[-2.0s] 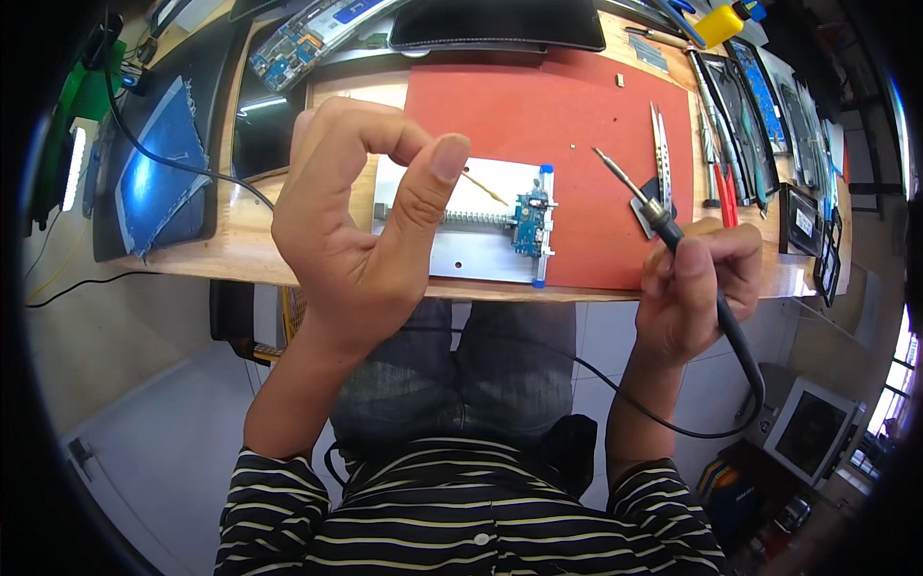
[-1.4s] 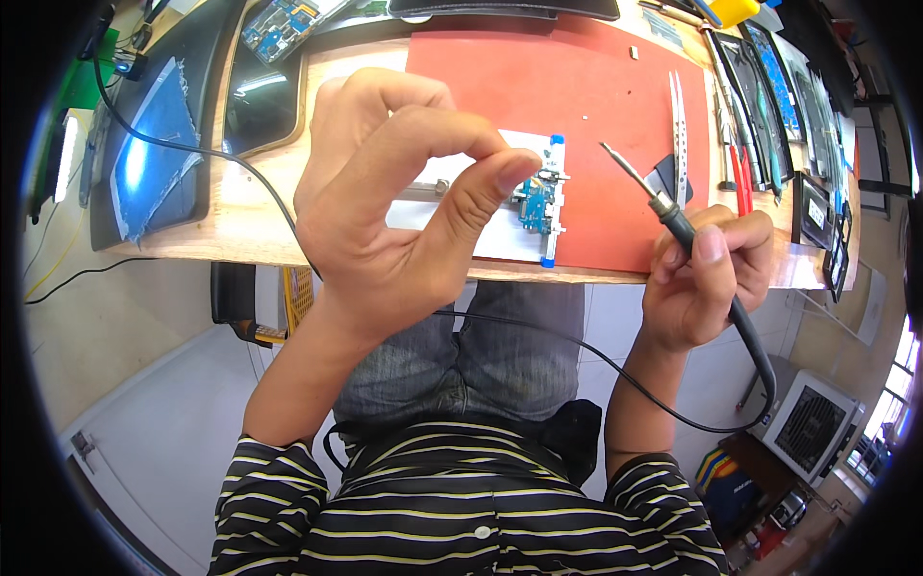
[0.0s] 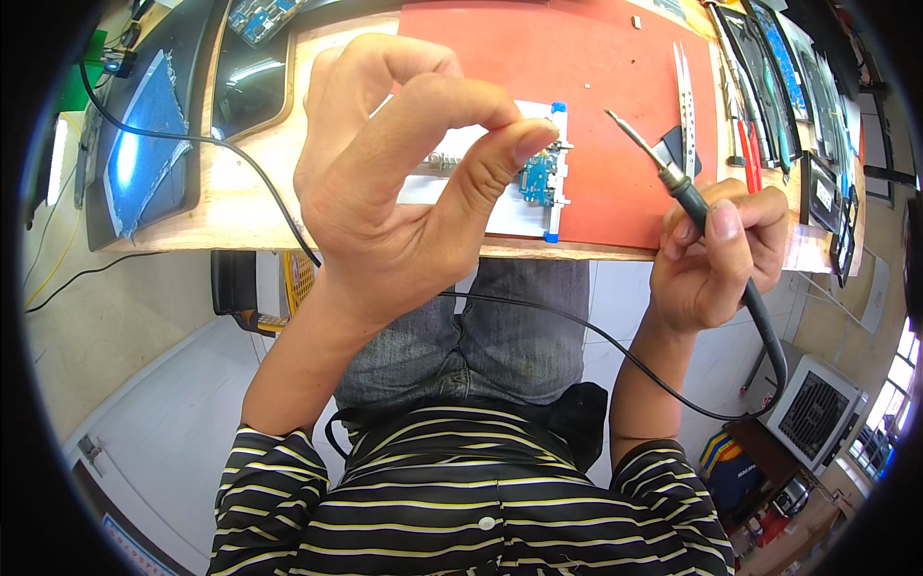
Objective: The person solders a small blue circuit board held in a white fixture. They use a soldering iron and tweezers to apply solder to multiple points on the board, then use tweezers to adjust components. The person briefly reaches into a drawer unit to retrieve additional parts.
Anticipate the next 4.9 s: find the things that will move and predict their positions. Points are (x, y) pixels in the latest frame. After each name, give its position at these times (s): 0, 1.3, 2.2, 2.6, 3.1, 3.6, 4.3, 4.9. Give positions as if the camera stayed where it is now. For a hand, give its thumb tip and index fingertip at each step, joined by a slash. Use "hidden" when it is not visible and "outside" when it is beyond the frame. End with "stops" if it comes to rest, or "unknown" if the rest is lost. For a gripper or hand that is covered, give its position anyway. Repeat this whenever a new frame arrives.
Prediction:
soldering iron: (689, 199) (691, 204) (691, 203) (689, 217) (682, 221) (679, 224) (679, 215) (704, 190)
thin wooden toothpick: (562, 144) (565, 145) (568, 144) outside hidden hidden hidden hidden
left hand: (522, 134)/(495, 114) (522, 138)/(498, 114) (526, 140)/(503, 111) outside unknown
right hand: (719, 204)/(730, 219) (723, 209)/(734, 223) (725, 207)/(734, 222) (726, 215)/(727, 233) (712, 218)/(714, 230) (708, 225)/(710, 235) (707, 214)/(711, 229) (722, 197)/(725, 212)

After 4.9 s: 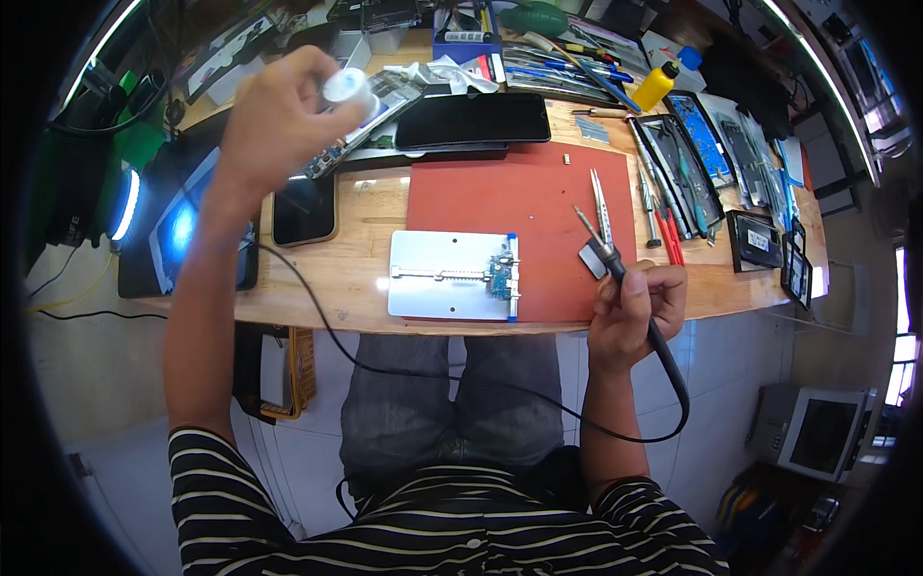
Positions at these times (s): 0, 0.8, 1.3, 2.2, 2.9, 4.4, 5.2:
soldering iron: (619, 271) (624, 253) (629, 221) (697, 241) (730, 264) (732, 253) (732, 253)
metal tweezers: (601, 210) (601, 210) (601, 210) (601, 210) (623, 249) (577, 196) (579, 215)
small white solder paste jar: (362, 105) (474, 185) (566, 206) (580, 216) stops
round white jar lid: (345, 86) (472, 169) (554, 183) hidden hidden hidden (451, 186)
left hand: (344, 108)/(323, 90) (475, 188)/(468, 163) (552, 213)/(552, 162) (543, 204)/(543, 185) (626, 198)/(633, 190) (564, 198)/(595, 187) (567, 214)/(596, 204)
right hand: (630, 272)/(639, 282) (640, 260)/(641, 265) (565, 232)/(605, 210) (658, 233)/(679, 225) (705, 258)/(726, 236) (708, 266)/(727, 244) (711, 265)/(729, 241)

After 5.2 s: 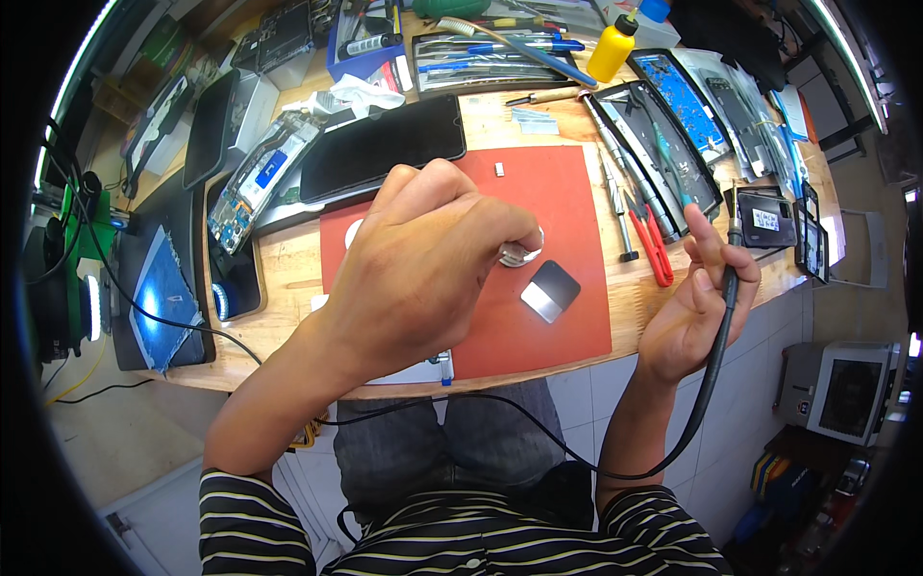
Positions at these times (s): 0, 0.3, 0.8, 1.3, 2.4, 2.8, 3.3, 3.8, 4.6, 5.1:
soldering iron: (733, 259) (733, 260) (733, 260) (734, 259) (590, 324) (562, 334) (542, 354) (531, 353) (524, 347) (521, 347)
metal tweezers: (511, 252) (510, 252) (512, 251) (510, 251) (313, 329) (323, 325) stops
left hand: (496, 251)/(525, 240) (494, 251)/(523, 240) (492, 250)/(525, 243) (491, 249)/(522, 242) (351, 333)/(312, 310) (368, 334)/(332, 313) stops
right hand: (706, 276)/(728, 242) (703, 279)/(727, 243) (702, 279)/(727, 243) (703, 279)/(728, 244) (603, 358)/(618, 318) (586, 311)/(587, 320) (551, 368)/(581, 334) (537, 359)/(575, 333) (535, 338)/(561, 333) (531, 337)/(559, 332)

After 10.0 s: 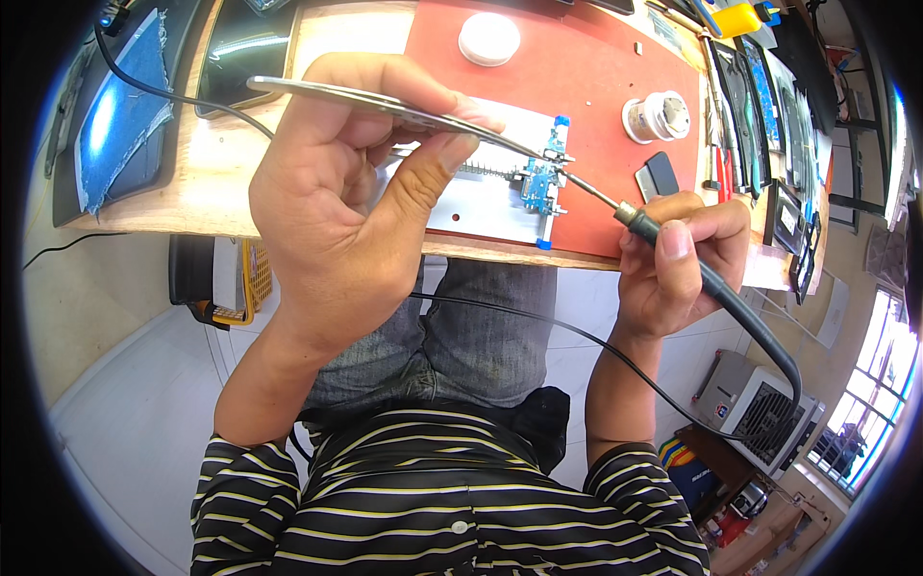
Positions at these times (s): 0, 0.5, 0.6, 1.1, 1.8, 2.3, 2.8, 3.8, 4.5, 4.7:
soldering iron: (646, 229) (646, 229) (648, 229) (729, 244) (724, 235) stops
metal tweezers: (402, 112) (403, 112) (403, 111) (611, 51) (669, 94) (670, 93) (659, 60) (657, 71) stops
left hand: (460, 143)/(430, 92) (458, 142)/(433, 93) (454, 144)/(428, 95) (638, 94)/(673, 65) (645, 96)/(694, 94) (644, 96)/(692, 91) (653, 84)/(682, 63) (644, 92)/(676, 77) unknown
right hand: (676, 222)/(687, 224) (675, 218)/(687, 225) (675, 217)/(689, 225) (753, 243)/(747, 249) (750, 237)/(736, 243) stops

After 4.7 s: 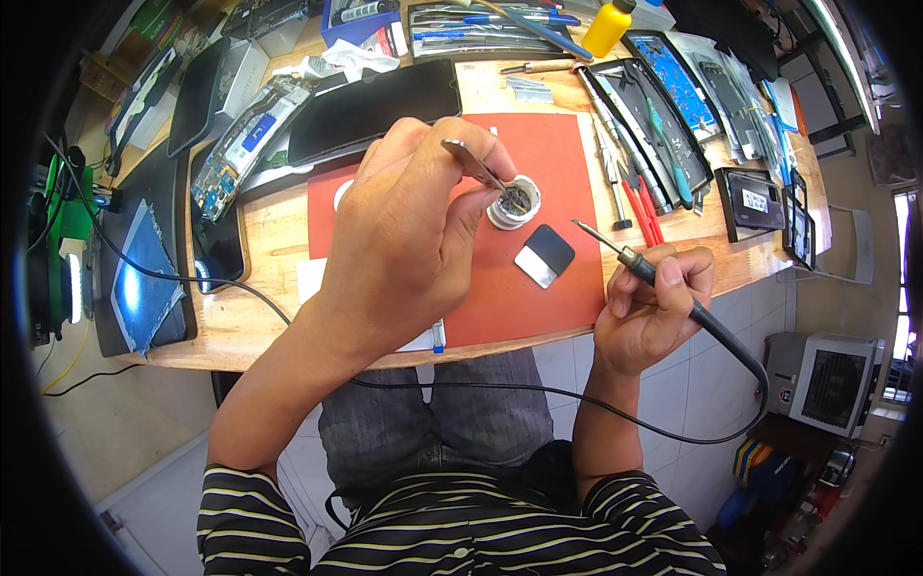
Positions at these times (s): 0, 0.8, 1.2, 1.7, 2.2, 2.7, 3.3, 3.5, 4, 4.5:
soldering iron: (645, 270) (647, 269) (625, 292) (538, 309) (522, 310) stops
metal tweezers: (479, 168) (389, 147) (296, 272) (309, 289) (314, 284) stops
left hand: (476, 190)/(491, 168) (430, 181)/(412, 140) (336, 280)/(299, 257) (353, 301)/(319, 282) (352, 295)/(321, 277) unknown

